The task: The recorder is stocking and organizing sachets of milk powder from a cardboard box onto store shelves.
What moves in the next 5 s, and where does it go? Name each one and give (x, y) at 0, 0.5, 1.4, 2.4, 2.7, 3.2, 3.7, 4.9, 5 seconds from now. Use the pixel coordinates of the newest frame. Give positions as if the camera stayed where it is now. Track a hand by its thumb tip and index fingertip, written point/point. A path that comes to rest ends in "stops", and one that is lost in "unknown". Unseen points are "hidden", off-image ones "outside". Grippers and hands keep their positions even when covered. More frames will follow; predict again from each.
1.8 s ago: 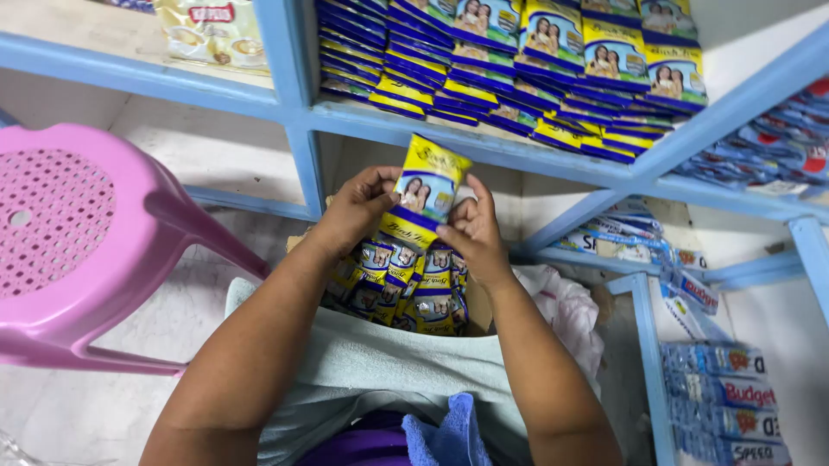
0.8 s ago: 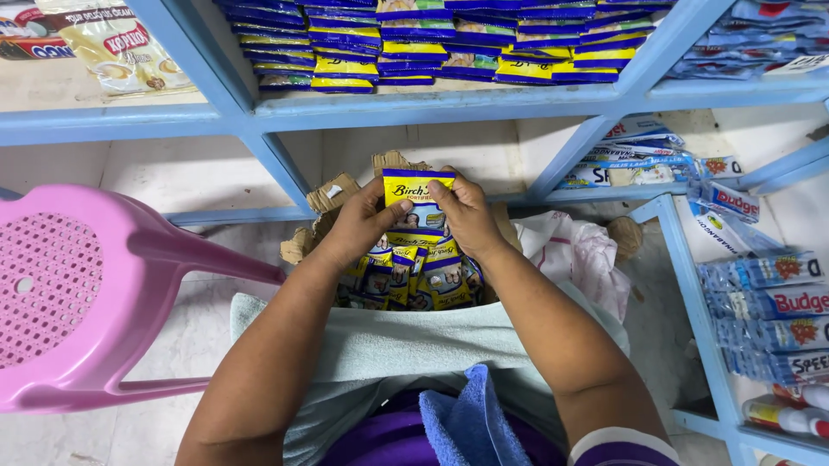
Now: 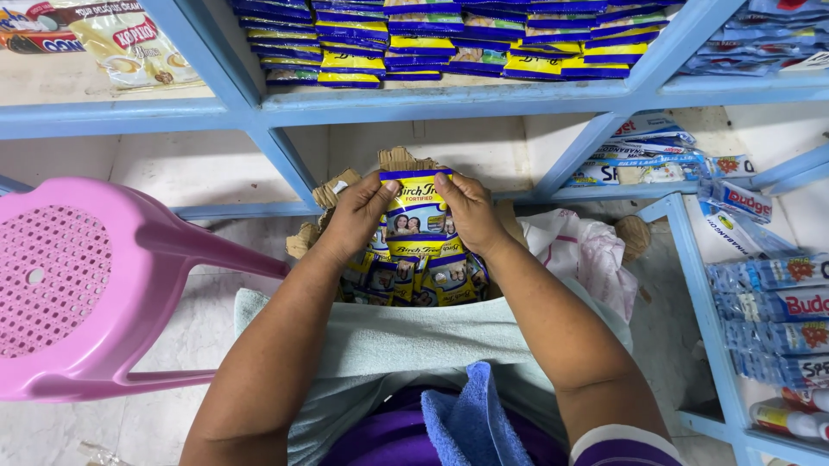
yellow and blue Birch Tree twin sachet: (418, 220) (417, 229) (425, 226) (408, 205) (382, 183) (370, 183) (390, 192) (393, 196) (399, 194)
left hand: (394, 183)/(406, 185) (405, 199)/(401, 196) (399, 189)/(397, 193) (406, 196)/(407, 182) (362, 159)/(366, 147) (351, 153)/(355, 143) (373, 162)/(376, 150) (384, 167)/(388, 155) (391, 173)/(394, 159)
right hand: (441, 175)/(420, 179) (420, 195)/(415, 200) (438, 181)/(421, 181) (431, 189)/(426, 152) (405, 231)/(400, 216) (396, 230)/(387, 214) (408, 207)/(397, 208) (390, 246)/(381, 221) (403, 209)/(397, 189)

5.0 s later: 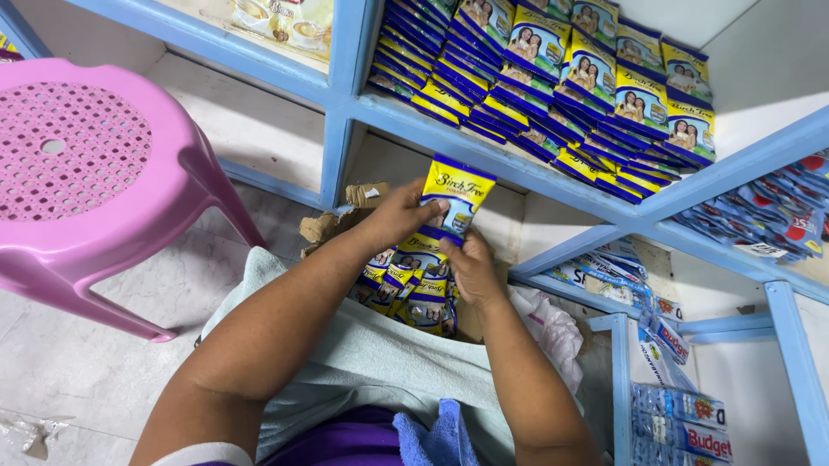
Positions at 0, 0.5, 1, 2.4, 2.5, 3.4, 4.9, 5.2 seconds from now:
yellow and blue Birch Tree twin sachet: (443, 225) (498, 208) (516, 210) (615, 1) outside (556, 18) (532, 36) (525, 45)
left hand: (447, 205)/(451, 195) (456, 243)/(457, 223) (452, 232)/(470, 204) (547, 65)/(565, 44) (547, 51)/(567, 33) (539, 59)/(548, 43) (461, 142)/(469, 136) (461, 140)/(468, 136)
right hand: (442, 240)/(440, 220) (514, 214)/(514, 194) (530, 213)/(526, 197) (619, 18)/(624, 17) (620, 3)/(627, 3) (542, 4)/outside (521, 20)/outside (519, 19)/(533, 3)

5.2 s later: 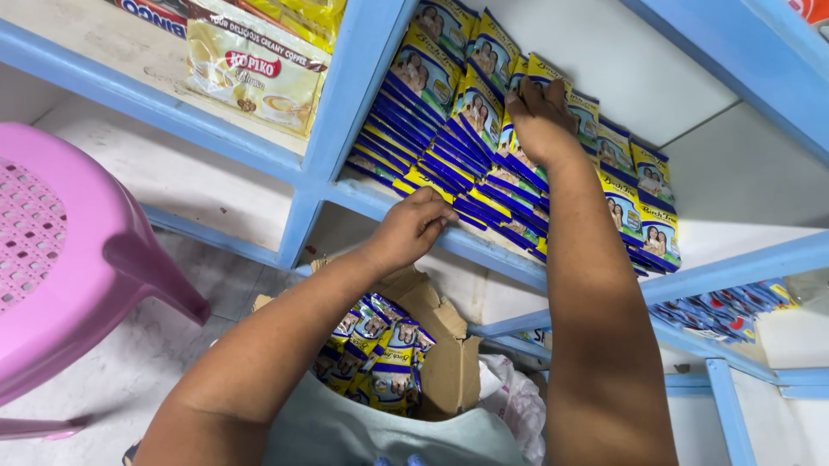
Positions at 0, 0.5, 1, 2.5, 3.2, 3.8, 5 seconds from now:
yellow and blue Birch Tree twin sachet: hidden hidden hidden (411, 311) (446, 308) (431, 287) (436, 297)
left hand: (443, 221)/(452, 218) (427, 260)/(436, 253) (410, 274)/(418, 267) (430, 283)/(431, 278) (442, 298)/(448, 279) (426, 285)/(423, 267) (425, 292)/(427, 284)
right hand: (513, 96)/(526, 77) (505, 136)/(514, 120) (374, 324)/(375, 318) (414, 311)/(413, 295) (456, 302)/(456, 294) (436, 306)/(463, 285) (512, 382)/(526, 368)

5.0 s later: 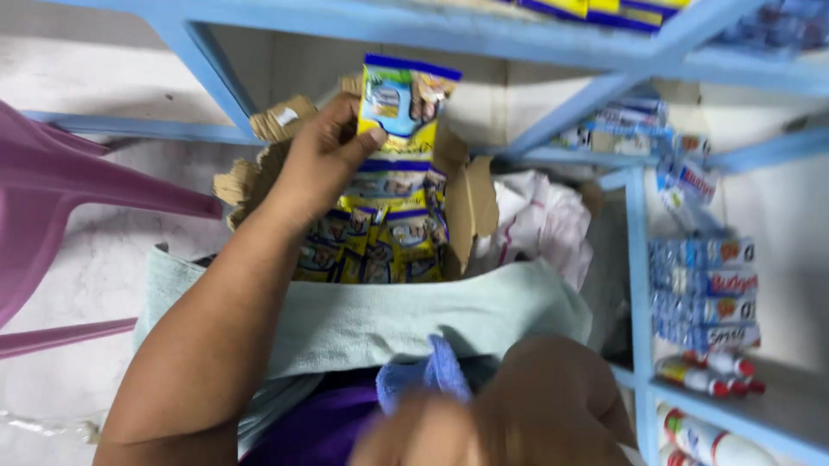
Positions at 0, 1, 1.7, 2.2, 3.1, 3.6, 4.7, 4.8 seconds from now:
yellow and blue Birch Tree twin sachet: (399, 136) (424, 153) (421, 160) (427, 158) (383, 163) (398, 182) (396, 184) (392, 171)
left hand: (382, 134)/(384, 123) (407, 161)/(406, 152) (412, 147)/(411, 131) (406, 134)/(404, 127) (347, 88)/(343, 99) (369, 116)/(367, 101) (352, 107)/(350, 108) (338, 92)/(336, 95)
right hand: (485, 211)/(503, 188) (519, 114)/(515, 104) (470, 133)/(449, 128) (479, 115)/(456, 114) (399, 161)/(395, 151) (412, 178)/(407, 171) (413, 193)/(402, 174) (415, 196)/(405, 176)

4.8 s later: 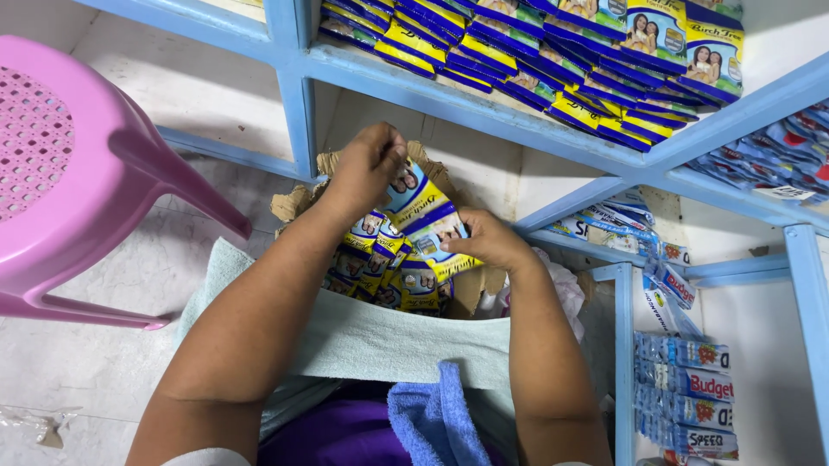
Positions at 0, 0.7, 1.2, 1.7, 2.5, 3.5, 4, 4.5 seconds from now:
yellow and blue Birch Tree twin sachet: (429, 220) (454, 202) (446, 220) (447, 209) (443, 212) (425, 199) (480, 178) (506, 174)
left hand: (402, 148)/(399, 150) (410, 166)/(410, 141) (450, 207)/(447, 195) (449, 186)/(448, 176) (446, 173)/(444, 181) (419, 149)/(421, 168) (446, 203)/(447, 185) (446, 209)/(449, 190)
right hand: (442, 246)/(435, 228) (506, 197)/(517, 182) (484, 206)/(493, 178) (479, 191)/(470, 180) (480, 186)/(469, 183) (435, 209)/(431, 193) (506, 178)/(500, 162) (538, 171)/(532, 150)

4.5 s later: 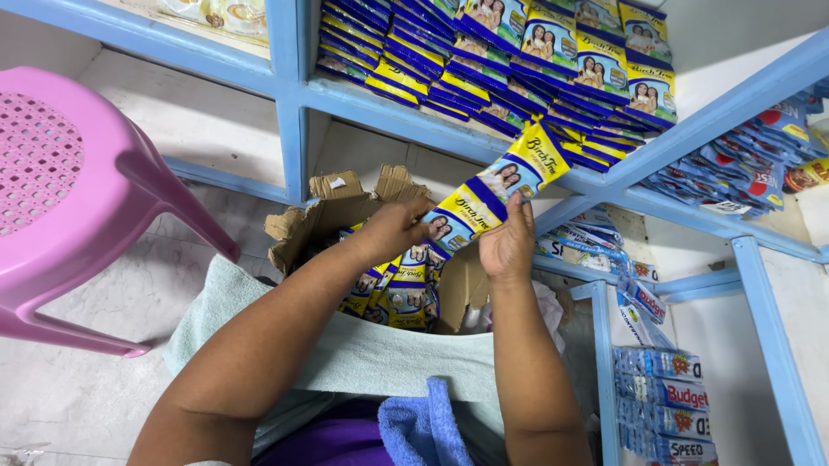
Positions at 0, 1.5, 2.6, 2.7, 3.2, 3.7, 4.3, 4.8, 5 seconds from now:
yellow and blue Birch Tree twin sachet: (490, 197) (634, 24) (596, 36) stops
left hand: (435, 229)/(437, 212) (575, 95)/(599, 55) (539, 124)/(549, 109) (503, 142)/(509, 134) (410, 173)/(414, 165) (390, 183)/(395, 175) (369, 189)/(375, 181) (371, 189)/(384, 181) (375, 184)/(386, 175)
right hand: (517, 195)/(511, 176) (650, 25)/(648, 32) (590, 39)/(591, 24) (593, 39)/(594, 23) (540, 78)/(536, 58) (353, 221)/(348, 201) (336, 255)/(331, 241) (338, 262)/(333, 250) (360, 259)/(355, 247)

